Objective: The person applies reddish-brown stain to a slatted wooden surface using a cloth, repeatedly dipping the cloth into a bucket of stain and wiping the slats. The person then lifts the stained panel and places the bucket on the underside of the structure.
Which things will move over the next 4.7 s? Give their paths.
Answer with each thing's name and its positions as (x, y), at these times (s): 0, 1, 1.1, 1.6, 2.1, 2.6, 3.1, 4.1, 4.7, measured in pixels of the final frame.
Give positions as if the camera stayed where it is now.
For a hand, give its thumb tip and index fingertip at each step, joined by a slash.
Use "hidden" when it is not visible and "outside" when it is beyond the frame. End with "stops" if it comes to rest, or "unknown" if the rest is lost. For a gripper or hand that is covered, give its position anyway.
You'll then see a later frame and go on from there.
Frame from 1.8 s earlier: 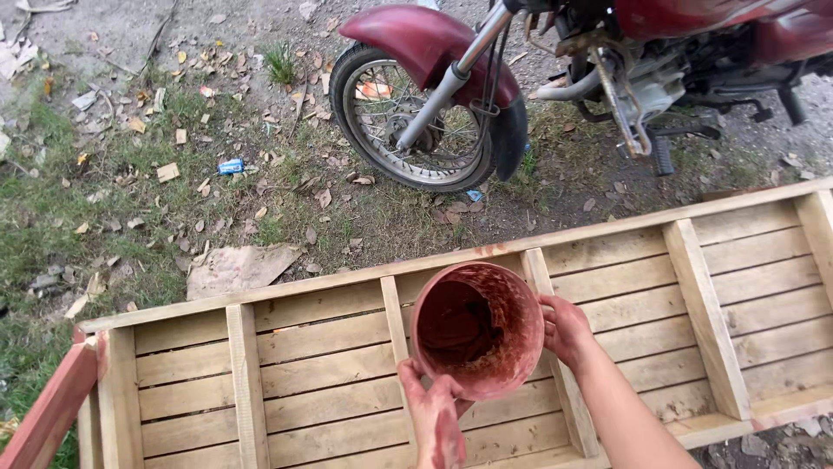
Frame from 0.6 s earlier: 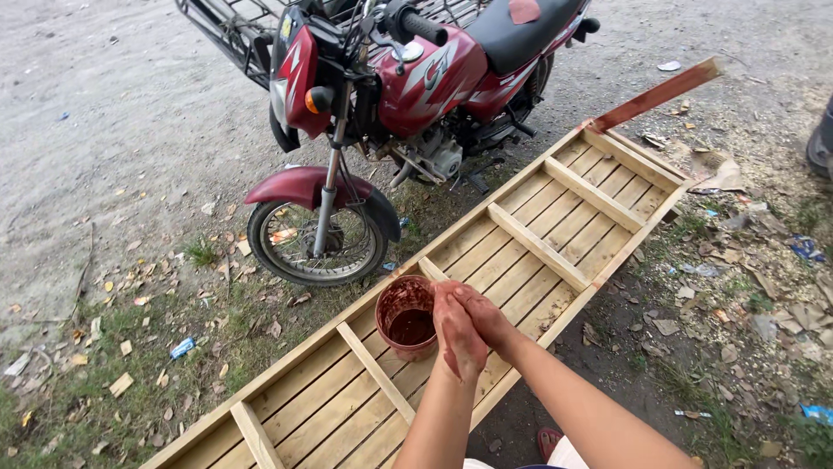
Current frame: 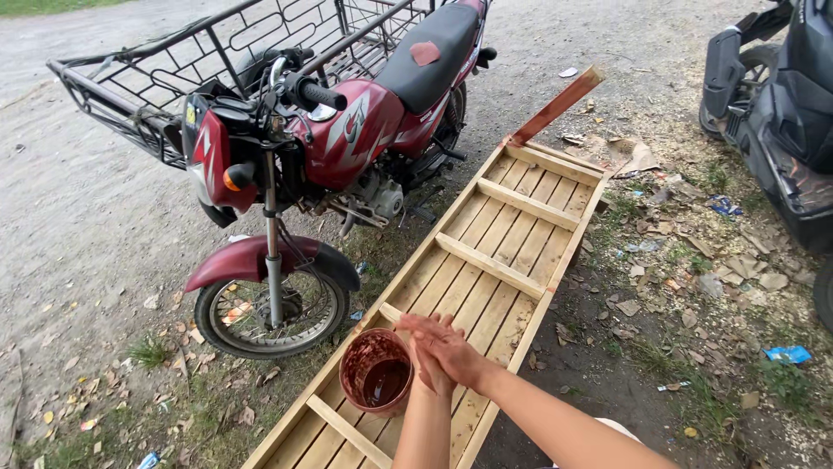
left hand: (417, 311)/(426, 293) (599, 200)/(593, 200) (607, 194)/(603, 197) (591, 154)/(593, 159) (580, 134)/(580, 139) (555, 116)/(551, 119) (556, 108)/(553, 106) (623, 96)/(616, 88) (550, 121)/(555, 124)
right hand: (417, 321)/(395, 320) (627, 215)/(620, 209) (641, 210)/(633, 204) (620, 167)/(614, 164) (617, 123)/(612, 119) (593, 79)/(579, 85) (566, 100)/(553, 99) (626, 92)/(622, 83) (579, 97)/(572, 93)

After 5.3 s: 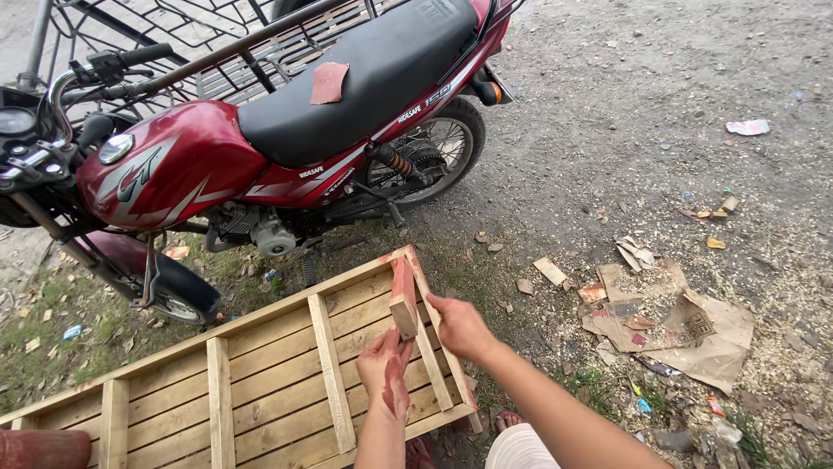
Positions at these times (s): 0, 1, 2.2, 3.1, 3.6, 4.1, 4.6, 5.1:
red-stained plastic bucket: (46, 451) (46, 451) outside (17, 408) (262, 338) (353, 357) (345, 348) (329, 340)
stain-soaked cloth: hidden hidden hidden (133, 386) (133, 386) (389, 367) (379, 357) (363, 344)
left hand: (389, 326)/(397, 325) (346, 303)/(378, 287) outside (133, 436)/(127, 434) (317, 380)/(312, 368) (363, 404)/(356, 387) (353, 386)/(347, 373) (334, 343)/(326, 327)
right hand: (439, 322)/(423, 296) (356, 316)/(340, 296) (70, 440)/(68, 427) (151, 380)/(176, 352) (356, 337)/(364, 309) (357, 348)/(380, 331) (382, 356)/(380, 348) (393, 361)/(393, 339)

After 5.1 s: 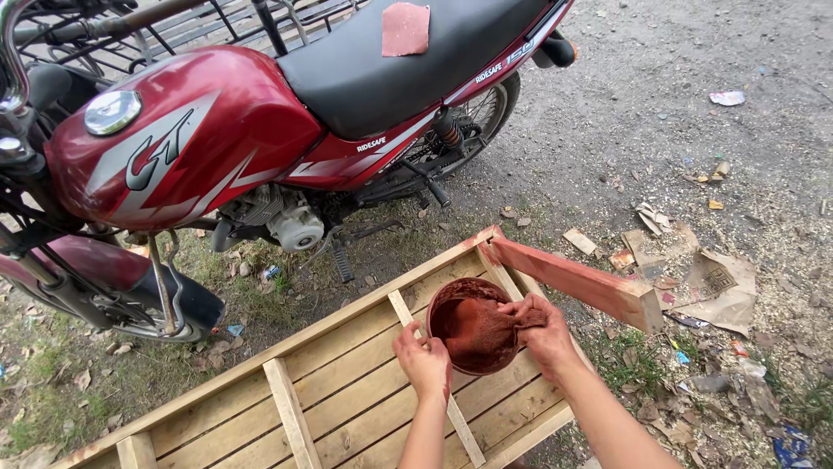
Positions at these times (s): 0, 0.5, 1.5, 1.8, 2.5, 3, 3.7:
stain-soaked cloth: (483, 328) (500, 325) (476, 335) (477, 332) (472, 331) (482, 332) (483, 334)
left hand: (440, 332)/(423, 315) (457, 288)/(487, 288) (456, 298)/(475, 300) (459, 298)/(467, 304) (456, 297)/(466, 295) (455, 296)/(470, 292) (468, 307)/(460, 290)
right hand: (520, 341)/(522, 318) (522, 340)/(532, 310) (472, 300)/(480, 313) (475, 294)/(494, 305) (470, 310)/(482, 315) (477, 313)/(478, 288) (475, 319)/(475, 309)

